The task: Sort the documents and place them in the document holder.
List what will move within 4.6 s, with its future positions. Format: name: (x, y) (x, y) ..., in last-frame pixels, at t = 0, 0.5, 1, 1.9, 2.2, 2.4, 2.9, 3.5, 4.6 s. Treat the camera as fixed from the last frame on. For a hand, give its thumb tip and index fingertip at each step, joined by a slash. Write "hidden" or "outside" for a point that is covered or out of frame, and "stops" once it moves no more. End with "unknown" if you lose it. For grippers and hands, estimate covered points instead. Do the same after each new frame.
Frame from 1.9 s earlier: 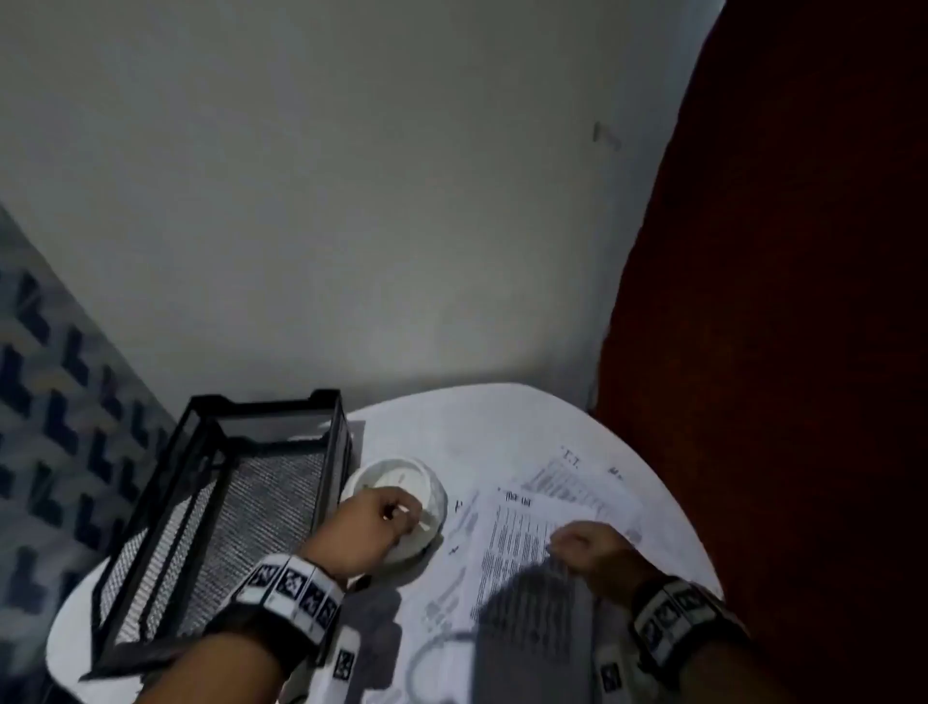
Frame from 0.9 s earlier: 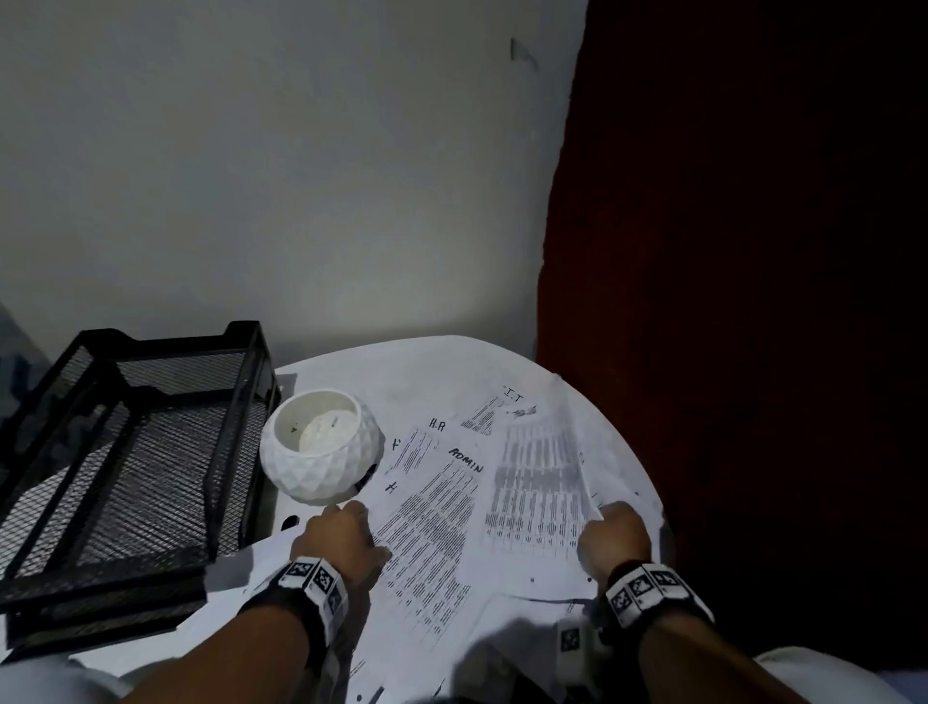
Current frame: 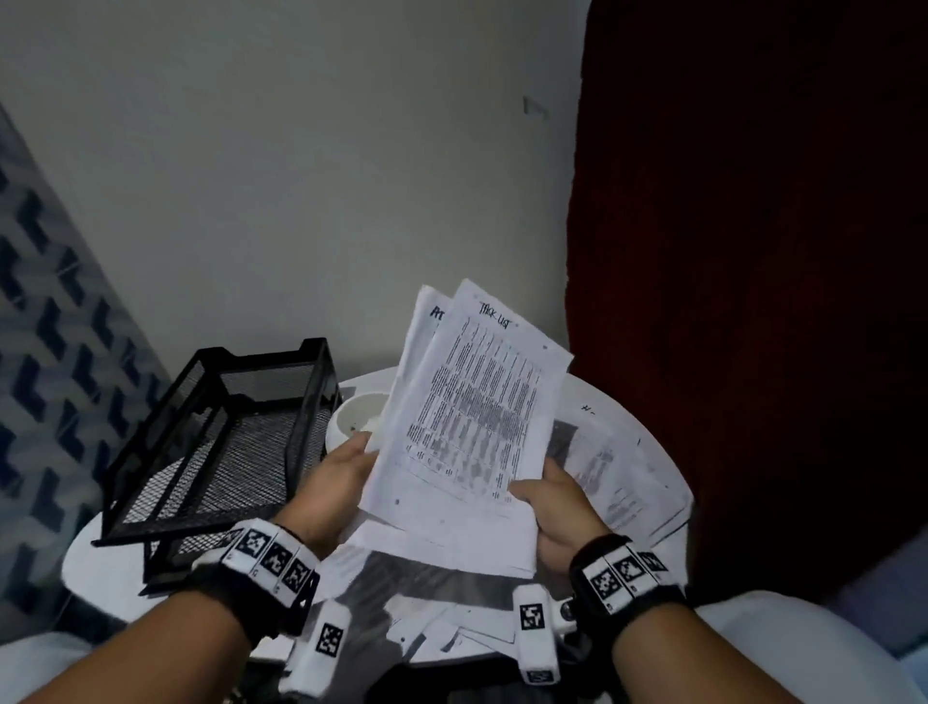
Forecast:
printed sheet headed Task List: (470, 424) (394, 393) (358, 397) (406, 402) hidden hidden hidden hidden hidden
printed sheet headed H.R: hidden (415, 595) (419, 589) (474, 505) (446, 492) (449, 494) (370, 427) (365, 426) hidden
printed sheet headed H.R: (499, 479) (499, 479) (499, 479) hidden hidden hidden (486, 500) (518, 396) (378, 405)
printed sheet headed I.T.: (541, 426) (541, 426) (541, 426) (541, 426) (541, 426) (541, 426) (541, 426) hidden (529, 459)
left hand: (387, 452)/(403, 440) (352, 427)/(348, 418) (314, 421)/(309, 413) (363, 464)/(367, 464) (391, 443)/(403, 451) (394, 471)/(399, 473) (317, 428)/(319, 437) (317, 430)/(327, 429) (334, 420)/(339, 417)
right hand: (510, 495)/(503, 461) (492, 489)/(498, 478) (476, 556)/(519, 525) (552, 431)/(547, 429) (537, 436)/(539, 432) (540, 440)/(539, 434) (480, 540)/(532, 498) (551, 448)/(539, 434) (507, 481)/(565, 492)

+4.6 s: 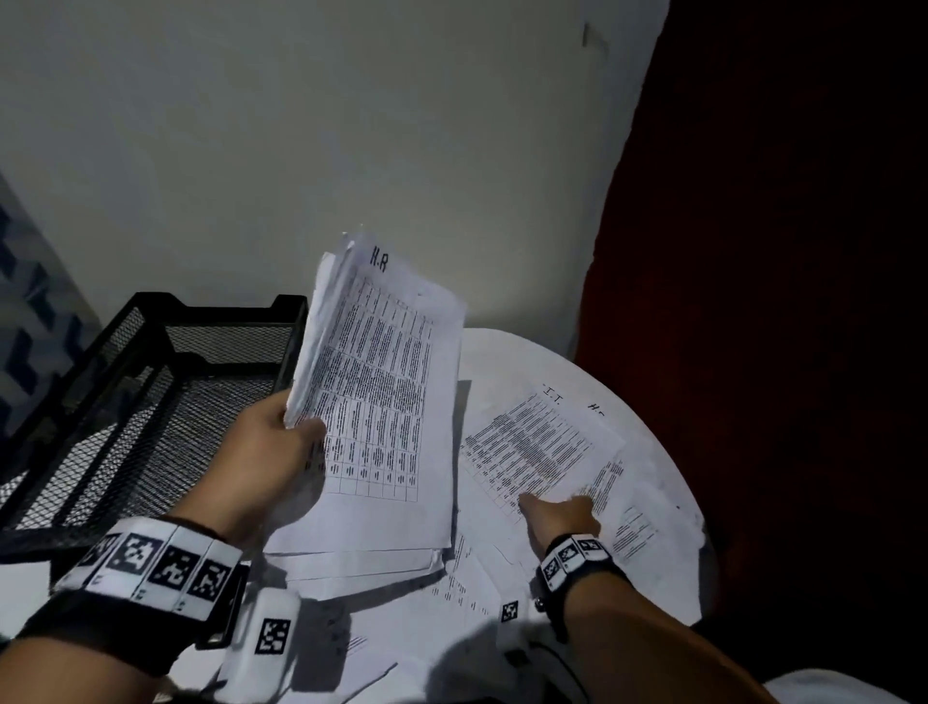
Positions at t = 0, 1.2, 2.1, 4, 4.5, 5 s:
printed sheet headed I.T.: (528, 457) (489, 422) (460, 490) (182, 423) (190, 404) (194, 429)
left hand: (322, 419)/(329, 417) (341, 456)/(362, 430) (391, 477)/(396, 448) (61, 431)/(114, 435) (101, 421)/(123, 419) (254, 369)/(259, 365)
right hand: (513, 491)/(571, 504) (544, 501)/(533, 471) (515, 505)/(529, 470) unknown

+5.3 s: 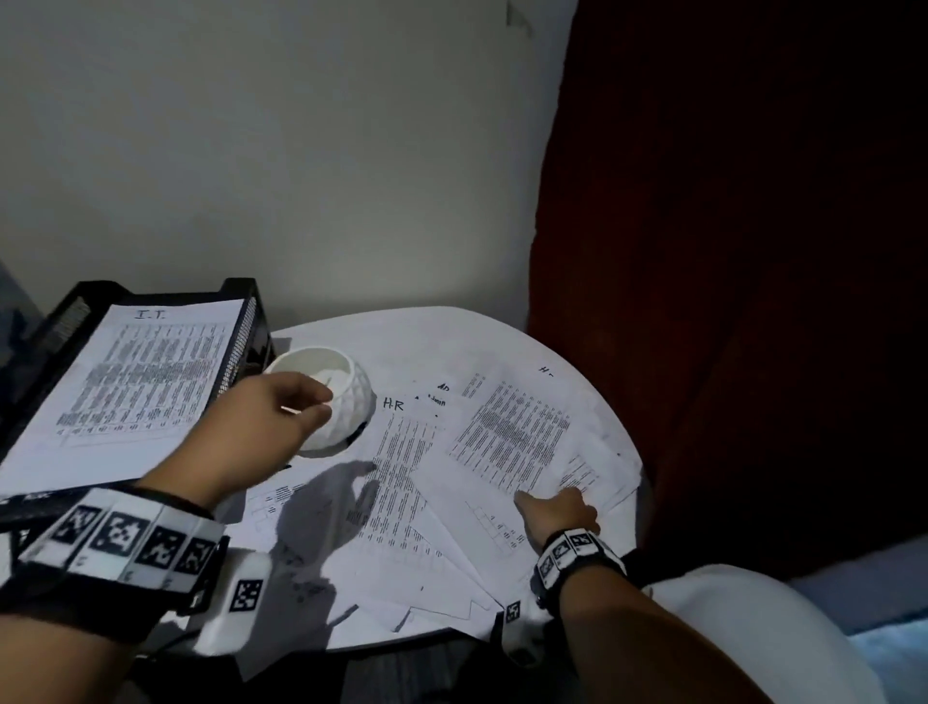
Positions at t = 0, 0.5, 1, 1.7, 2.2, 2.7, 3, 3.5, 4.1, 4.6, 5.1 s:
printed sheet without a heading: (508, 440) (512, 437) (428, 364) (342, 398) (333, 416) (306, 417) (294, 423) hidden hidden hidden hidden
printed sheet headed H.R: hidden hidden (548, 456) (511, 469) (508, 468) (461, 452) (416, 427) (378, 477) (335, 446) (317, 433) (297, 412)
printed sheet headed ADMIN: hidden hidden hidden hidden hidden hidden hidden (538, 474) (520, 487) (490, 389) (435, 406)
left hand: (326, 405)/(330, 401) (328, 429)/(333, 429) (344, 392)/(326, 381) (296, 394)/(291, 405) (289, 405)/(278, 416) (259, 407)/(259, 413) (289, 426)/(285, 423) (351, 434)/(337, 450) (301, 410)/(287, 427) (282, 397)/(270, 417) (274, 384)/(274, 408)
right hand: (515, 491)/(560, 498) (537, 500)/(545, 491) (466, 457)/(461, 437) (500, 471)/(528, 470) (538, 492)/(536, 498) (515, 424)/(541, 383) (492, 423)/(520, 376) (443, 459)/(446, 465) (569, 504)/(568, 523) (532, 411)/(525, 396) (494, 422)/(486, 402)

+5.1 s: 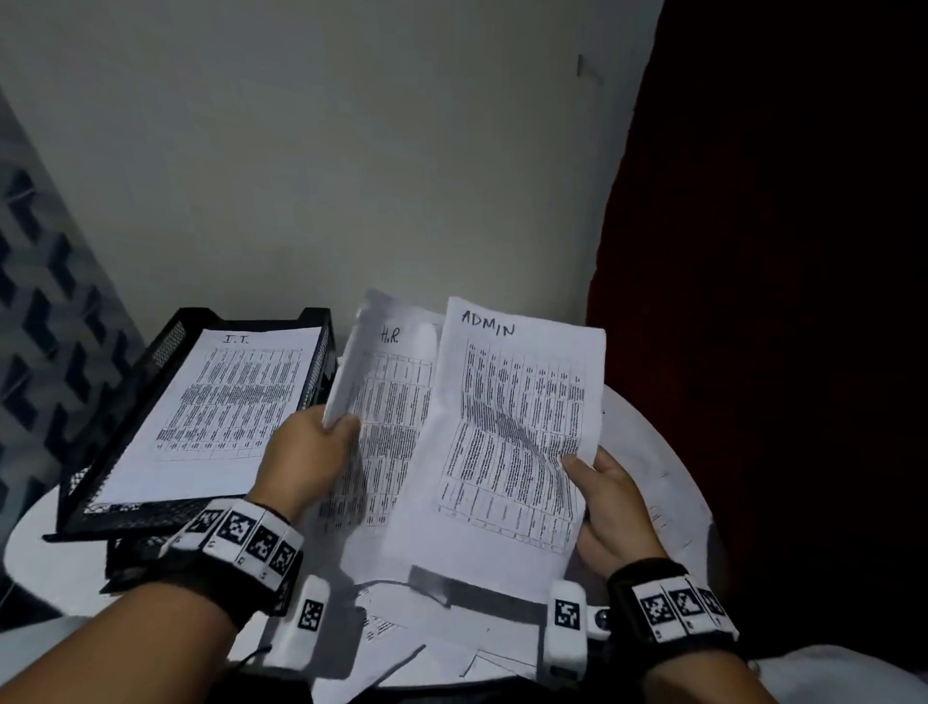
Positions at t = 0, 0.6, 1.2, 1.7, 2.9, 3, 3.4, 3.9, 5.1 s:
printed sheet headed ADMIN: (508, 443) (453, 469) (384, 431) (366, 430) hidden hidden hidden hidden hidden
printed sheet headed H.R: hidden hidden (489, 523) (527, 453) (360, 391) (358, 389) (352, 393) (347, 409) hidden
printed sheet headed ADMIN: hidden hidden hidden (461, 574) (471, 534) (472, 534) (463, 528) (493, 488) (510, 434)
left hand: (356, 413)/(355, 437) (384, 390)/(393, 405) (336, 402)/(333, 411) (320, 408)/(318, 408) (317, 393)/(309, 394) (313, 392)/(305, 392) (309, 389)/(301, 390) (309, 397)/(304, 395) (440, 419)/(442, 408)
right hand: (564, 462)/(555, 441) (503, 482)/(501, 470) (496, 541)/(559, 514) (575, 483)/(576, 466) (510, 515)/(538, 509) (496, 512)/(553, 505) (454, 531)/(536, 498) (538, 484)/(538, 470) (566, 446)/(565, 416)

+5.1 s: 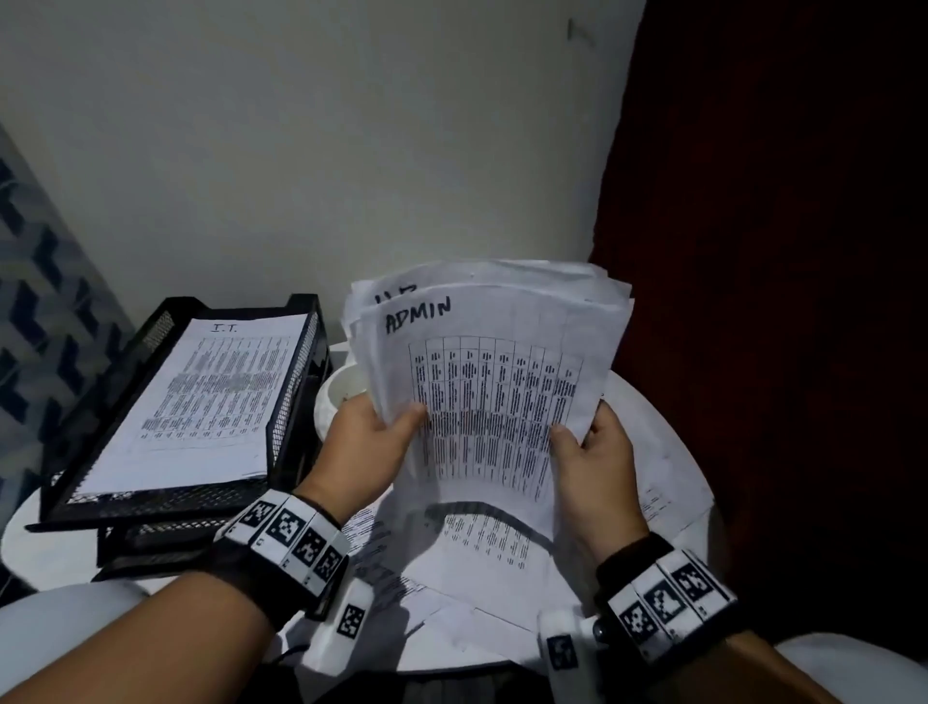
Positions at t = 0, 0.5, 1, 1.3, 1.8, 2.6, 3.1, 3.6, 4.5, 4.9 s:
printed sheet headed ADMIN: (487, 414) (504, 467) (293, 273) (118, 333) (211, 398) (201, 396) stops
printed sheet with small Admin heading: hidden hidden (487, 491) (487, 491) (487, 491) (487, 491) (488, 498) (488, 488) (398, 406) (390, 406)
printed sheet with faint Admin heading: (518, 414) (518, 414) (518, 414) (518, 414) (518, 414) (518, 414) (518, 414) (518, 414) (518, 414) (516, 441)
left hand: (420, 401)/(423, 389) (424, 491)/(434, 483) (215, 330)/(232, 323) (6, 368)/(30, 364) (119, 413)/(132, 388) (188, 376)/(193, 364) (371, 410)/(374, 404) (372, 427)/(374, 423) (330, 378)/(339, 377) (331, 388)/(337, 386)
right hand: (553, 426)/(551, 396) (543, 497)/(569, 488) (559, 437)/(565, 430) (510, 443)/(529, 442) unknown

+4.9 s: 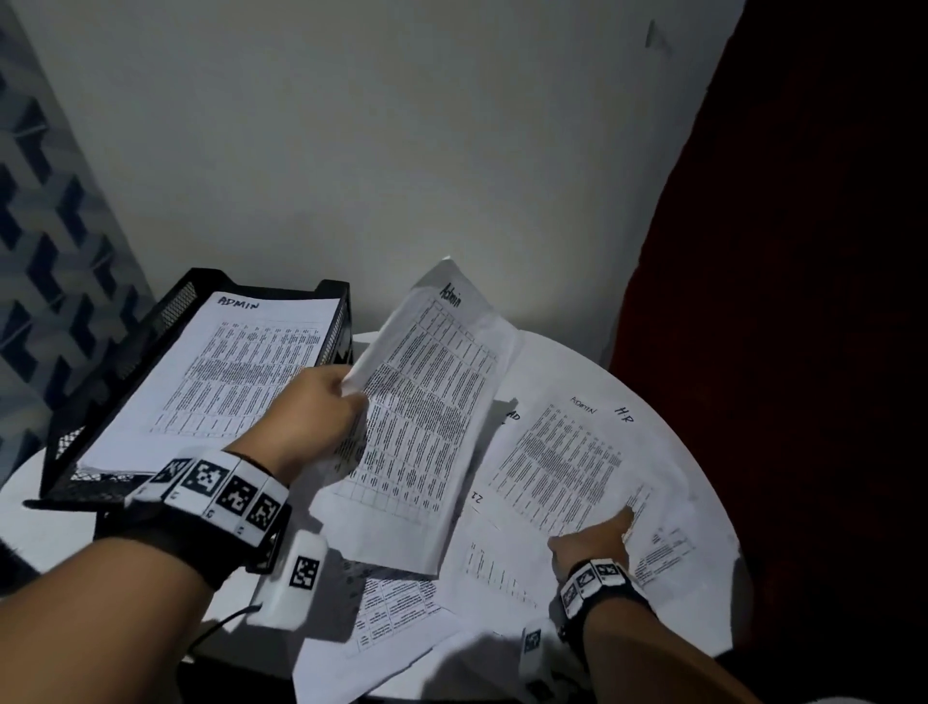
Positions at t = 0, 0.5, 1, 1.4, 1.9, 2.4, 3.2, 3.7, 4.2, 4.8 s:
printed sheet with faint Admin heading: (554, 470) (591, 431) (433, 461) (431, 439) (433, 439) (415, 459) hidden hidden hidden hidden
printed sheet with small H.R heading: hidden hidden (603, 506) (580, 514) (592, 508) (647, 505) (467, 450) (435, 431) (410, 412) hidden
printed sheet with small IT heading: hidden hidden hidden hidden hidden (623, 549) (623, 549) (591, 501) (611, 449) (487, 468)
left hand: (364, 391)/(369, 389) (341, 390)/(358, 389) (395, 370)/(400, 392) (363, 412)/(386, 394) (359, 419)/(384, 405) (354, 415)/(379, 404) (414, 395)/(426, 398) (365, 417)/(376, 408) (346, 411)/(353, 399) (387, 384)/(391, 411)
right hand: (656, 563)/(607, 583) (618, 504)/(616, 472) (499, 523)/(511, 480) (587, 535)/(636, 531) (616, 561)/(657, 541) (685, 553)/(663, 563) (514, 503)/(505, 473) (608, 536)/(662, 541) (650, 516)/(642, 489) (509, 497)/(500, 461)

